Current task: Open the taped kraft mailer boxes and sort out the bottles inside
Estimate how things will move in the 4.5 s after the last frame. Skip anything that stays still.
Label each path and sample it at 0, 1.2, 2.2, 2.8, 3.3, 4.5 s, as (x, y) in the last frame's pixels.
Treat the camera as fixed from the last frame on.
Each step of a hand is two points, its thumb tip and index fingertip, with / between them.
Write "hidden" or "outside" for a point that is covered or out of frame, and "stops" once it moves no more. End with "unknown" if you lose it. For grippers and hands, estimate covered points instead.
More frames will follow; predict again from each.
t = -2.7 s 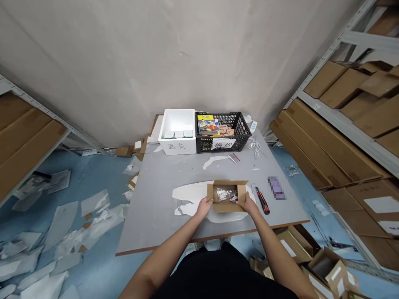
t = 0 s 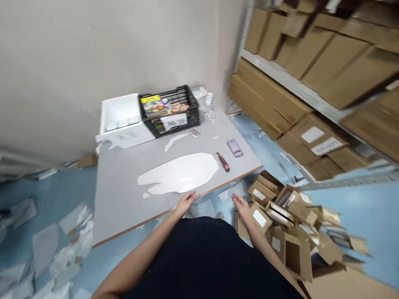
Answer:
left hand: (197, 196)/(196, 193) outside outside outside outside outside
right hand: (233, 199)/(232, 195) (148, 289)/(150, 281) outside outside outside (83, 270)/(89, 256)

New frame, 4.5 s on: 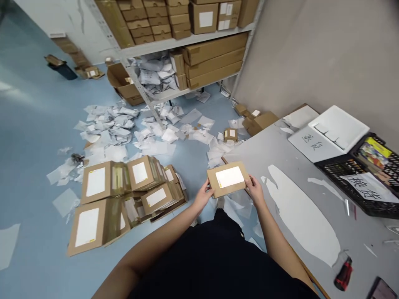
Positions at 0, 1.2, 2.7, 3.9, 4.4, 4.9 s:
kraft mailer box with white label: (229, 179) (255, 151) hidden (253, 154) stops
kraft mailer box with white label: (141, 173) (141, 173) (139, 173) (209, 182) (270, 182) (269, 172)
left hand: (215, 188)/(210, 176) (220, 170)/(216, 166) (142, 182)/(139, 182) (193, 194)/(194, 183) (263, 193)/(260, 181) (268, 183)/(260, 176)
right hand: (246, 179)/(245, 174) (244, 149)/(241, 146) (140, 161)/(138, 160) (228, 182)/(227, 176) unknown

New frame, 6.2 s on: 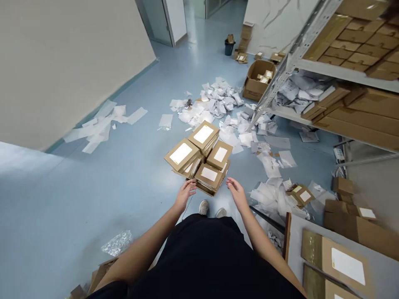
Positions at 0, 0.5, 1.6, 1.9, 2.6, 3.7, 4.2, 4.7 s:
taped kraft mailer box with white labels: (181, 154) (181, 154) (179, 157) (179, 159) (199, 181) outside outside outside
left hand: (192, 183)/(194, 181) (158, 166)/(158, 166) (162, 157)/(166, 158) (161, 158)/(164, 158) (176, 173)/(181, 173) outside outside outside
right hand: (229, 183)/(227, 179) (200, 165)/(201, 160) (191, 156)/(196, 153) (191, 159)/(196, 156) (212, 189)/(220, 187) outside outside outside

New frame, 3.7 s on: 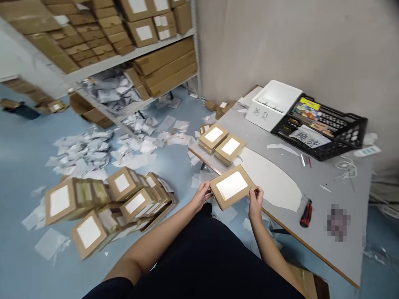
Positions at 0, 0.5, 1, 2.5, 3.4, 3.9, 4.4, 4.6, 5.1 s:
taped kraft mailer box with white labels: (232, 186) (260, 176) (285, 178) (288, 175) (289, 178) (289, 176) (280, 182) (288, 184) (291, 176)
left hand: (209, 183)/(212, 183) (244, 166)/(244, 170) (277, 166)/(272, 164) (276, 166)/(271, 167) (277, 164)/(275, 166) (273, 174)/(271, 167) (263, 173)/(259, 173) (274, 173)/(270, 175) (280, 169)/(275, 167)
right hand: (253, 190)/(255, 187) (282, 183)/(281, 183) (297, 192)/(293, 193) (305, 186)/(300, 185) (311, 186)/(302, 184) (303, 185)/(305, 182) (296, 198)/(291, 187) (302, 199)/(300, 192) (298, 182)/(294, 175)

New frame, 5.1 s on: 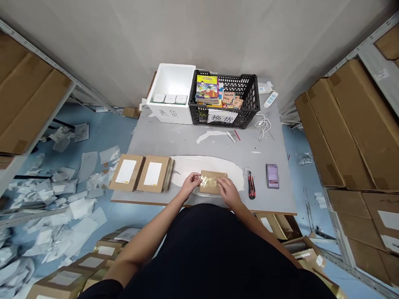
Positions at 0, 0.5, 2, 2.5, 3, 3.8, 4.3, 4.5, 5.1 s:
taped kraft mailer box with white labels: (213, 183) (223, 186) (227, 182) (212, 180) (211, 180) (212, 180) (214, 179) (214, 179) (210, 179)
red and black utility knife: (251, 185) (251, 185) (251, 185) (251, 185) (251, 185) (255, 183) (252, 185) (251, 186) (206, 184)
left hand: (202, 180)/(201, 176) (210, 186)/(208, 181) (206, 185)/(204, 180) (199, 185)/(196, 183) (198, 185)/(195, 182) (205, 189)/(201, 174) (208, 189)/(211, 173) (207, 188)/(210, 173) (203, 199)/(208, 189)
right hand: (221, 185)/(217, 177) (237, 186)/(236, 179) (238, 184)/(241, 176) (226, 185)/(226, 176) (226, 191)/(225, 181) (249, 189)/(255, 185) unknown

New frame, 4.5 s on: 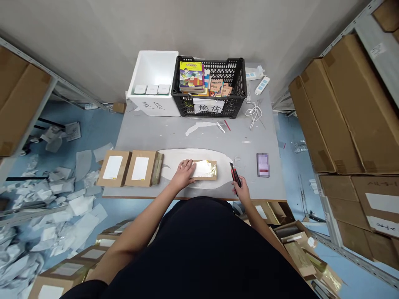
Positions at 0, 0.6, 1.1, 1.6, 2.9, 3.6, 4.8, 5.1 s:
taped kraft mailer box with white labels: (201, 170) (197, 171) (193, 173) (194, 173) (198, 173) (202, 174) (205, 173) (205, 172)
red and black utility knife: (235, 175) (178, 178) (171, 177) (171, 180) (203, 177) (222, 181) (238, 185) (237, 182)
left hand: (194, 180)/(196, 165) (190, 191)/(194, 180) (190, 191)/(194, 180) (190, 191)/(193, 180) (189, 192)/(193, 180) (191, 192)/(196, 180) (200, 183)/(208, 166) (201, 182)/(208, 166)
right hand: (234, 181)/(237, 176) (201, 179)/(192, 171) (198, 174)/(189, 171) (199, 175)/(188, 172) (224, 175)/(211, 172) (239, 180)/(225, 177) (230, 188)/(231, 177) (229, 186)/(230, 176)

